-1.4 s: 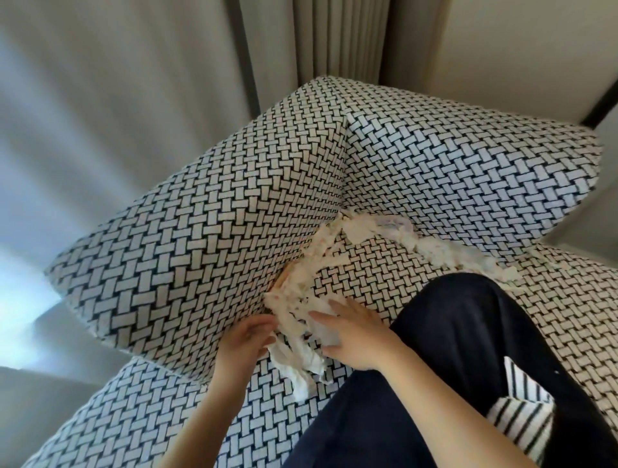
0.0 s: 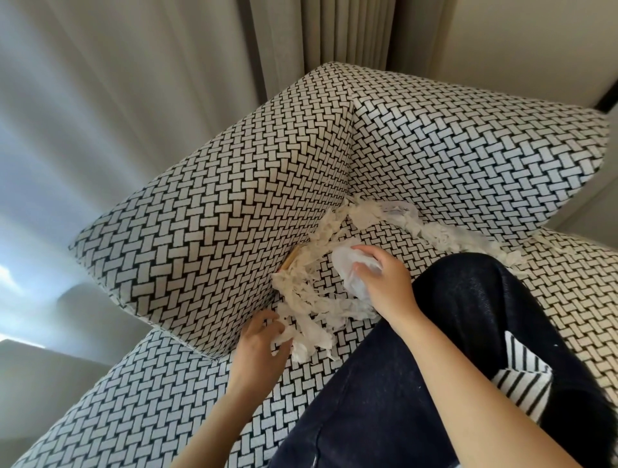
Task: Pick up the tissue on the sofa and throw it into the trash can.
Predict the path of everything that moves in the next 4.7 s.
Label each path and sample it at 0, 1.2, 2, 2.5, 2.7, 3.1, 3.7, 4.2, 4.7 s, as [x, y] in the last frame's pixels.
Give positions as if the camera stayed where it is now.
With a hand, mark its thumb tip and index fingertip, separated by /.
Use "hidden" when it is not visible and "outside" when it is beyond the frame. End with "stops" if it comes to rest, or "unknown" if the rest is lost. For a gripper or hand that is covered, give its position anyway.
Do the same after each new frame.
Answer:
smooth white tissue wad: [353, 267] [352, 262] outside outside outside outside hidden hidden hidden
small crumpled white tissue: [297, 340] [304, 311] [598, 215] outside outside outside outside hidden hidden
left hand: [288, 339]/[284, 332] [300, 313]/[301, 298] [584, 210]/[581, 199] outside outside outside outside outside outside
right hand: [357, 262]/[351, 247] [358, 251]/[355, 247] outside outside outside outside outside outside outside

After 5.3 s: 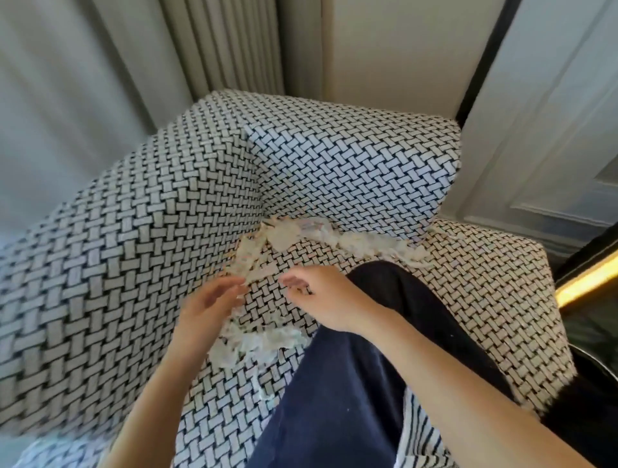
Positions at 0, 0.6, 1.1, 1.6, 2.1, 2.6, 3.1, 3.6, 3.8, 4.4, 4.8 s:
large shredded tissue wad: [270, 342] [270, 342] [239, 353] [237, 358] [227, 349] [259, 292] [277, 283] [275, 287] [271, 289] [287, 260] [400, 219]
stringy white tissue clump: [228, 349] [228, 349] [228, 349] [228, 349] [228, 349] [228, 349] [228, 349] [239, 320] [241, 322] [225, 275] [340, 212]
left hand: [240, 290]/[248, 284] [186, 352]/[193, 343] [202, 364]/[204, 351] [228, 380]/[225, 355] [222, 356]/[208, 334] [238, 385]/[202, 347] [238, 356]/[215, 338] [259, 338]/[238, 299] [235, 330]/[238, 316] [231, 278]/[230, 279] [347, 212]/[341, 213]
right hand: [283, 287]/[274, 275] [245, 400]/[237, 314] [261, 358]/[243, 337] [242, 344]/[233, 333] [226, 346]/[216, 341] [254, 291]/[249, 290] [268, 283]/[265, 287] [267, 285]/[266, 291] [264, 288]/[263, 295] [275, 265]/[272, 261] [391, 220]/[393, 213]

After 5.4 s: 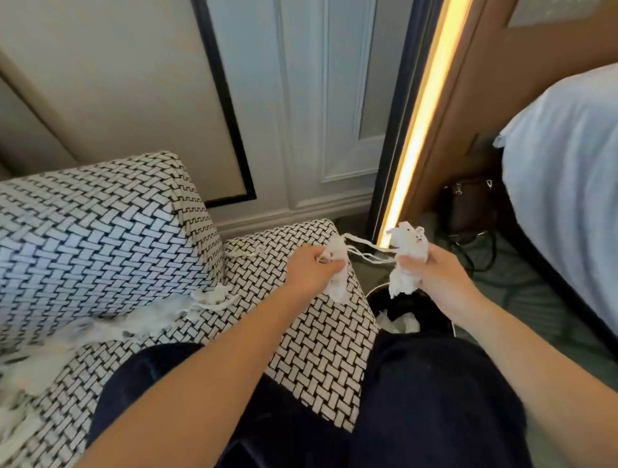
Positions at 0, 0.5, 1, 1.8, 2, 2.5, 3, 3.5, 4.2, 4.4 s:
large shredded tissue wad: [408, 256] [452, 297] [446, 302] hidden hidden hidden hidden hidden hidden hidden
stringy white tissue clump: [337, 267] [401, 277] [413, 312] hidden hidden hidden hidden hidden hidden hidden
left hand: [343, 260]/[338, 263] [403, 278]/[400, 282] [422, 290]/[414, 278] [387, 271]/[391, 268] [343, 263]/[347, 258] [112, 314]/[122, 307] outside outside outside outside
right hand: [398, 258]/[396, 255] [446, 297]/[443, 293] [442, 295]/[437, 292] [432, 253]/[423, 249] [384, 240]/[376, 235] [134, 316]/[122, 310] outside outside outside outside

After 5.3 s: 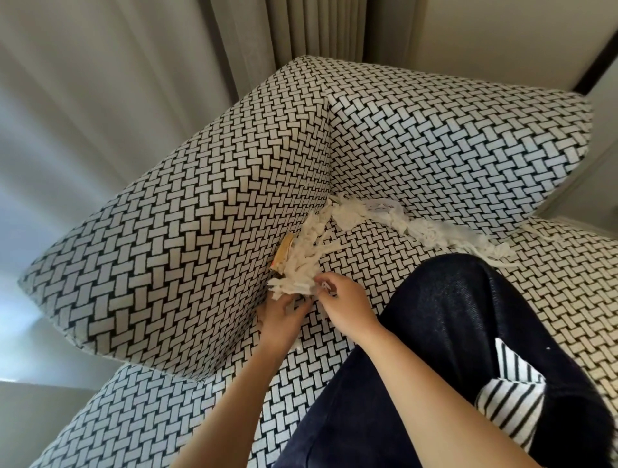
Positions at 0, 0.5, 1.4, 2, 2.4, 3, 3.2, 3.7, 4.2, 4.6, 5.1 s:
small folded white tissue: [297, 286] [307, 302] [300, 305] [330, 263] [340, 257] [347, 257] [345, 261] [353, 261] [578, 245] outside outside
long twisted white tissue: [281, 287] [289, 300] [289, 312] [280, 306] [288, 304] [282, 288] [276, 286] [278, 261] [475, 200] outside outside
left hand: [312, 296]/[308, 281] [285, 341]/[299, 336] [285, 337]/[286, 319] [265, 327]/[268, 305] [291, 318]/[291, 286] [278, 301]/[275, 283] [277, 294]/[271, 280] [281, 261]/[272, 247] [476, 187]/[480, 168] outside outside
right hand: [316, 283]/[310, 274] [316, 289]/[323, 262] [306, 315]/[307, 305] [353, 265]/[345, 261] [354, 261]/[351, 256] [355, 266]/[346, 244] [355, 266]/[343, 253] [357, 259]/[348, 257] [575, 251]/[573, 233] outside outside

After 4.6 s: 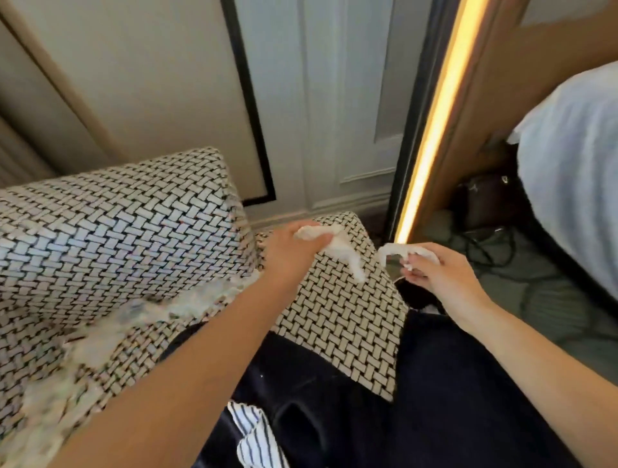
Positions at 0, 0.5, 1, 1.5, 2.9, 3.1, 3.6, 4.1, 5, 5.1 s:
small folded white tissue: [406, 254] [491, 280] [471, 290] hidden hidden hidden hidden hidden hidden hidden
long twisted white tissue: [335, 245] [445, 260] hidden hidden hidden hidden hidden hidden hidden hidden
ragged white tissue bunch: outside outside outside outside outside outside outside [80, 467] outside outside
left hand: [331, 235]/[323, 226] [438, 242]/[433, 243] [439, 254]/[432, 253] [413, 243]/[414, 238] outside outside outside outside outside outside
right hand: [407, 255]/[398, 251] [493, 282]/[489, 279] [471, 269]/[477, 273] [445, 232]/[439, 233] outside outside outside outside/[69, 456] outside/[45, 459] outside/[49, 455]

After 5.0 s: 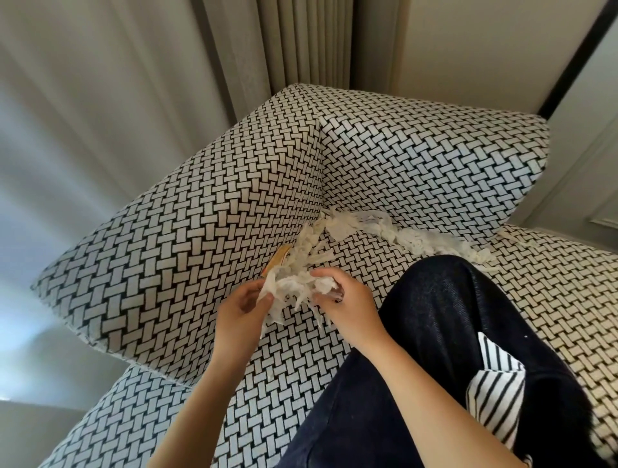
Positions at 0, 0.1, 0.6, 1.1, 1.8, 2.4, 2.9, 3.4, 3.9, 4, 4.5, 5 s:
ragged white tissue bunch: [295, 289] [292, 289] [345, 235] [579, 207] outside outside outside hidden hidden hidden hidden hidden
thin white tissue strip: hidden hidden [320, 303] [320, 303] [320, 303] [320, 303] [320, 303] [320, 303] [320, 303] [320, 303] [320, 303] [308, 281]
left hand: [272, 293]/[272, 280] [269, 291]/[271, 277] [331, 228]/[337, 215] [540, 194]/[561, 181] outside outside outside [588, 241]/[602, 240] [325, 255]/[332, 251] [299, 270]/[306, 265] [278, 321]/[287, 315] [284, 296]/[275, 280]
right hand: [310, 294]/[308, 274] [315, 290]/[310, 273] [372, 238]/[369, 227] [608, 212]/[608, 203] outside outside outside [602, 237]/[578, 227] [358, 252]/[348, 250] [339, 262]/[328, 259] [306, 316]/[315, 293] [317, 290]/[313, 290]

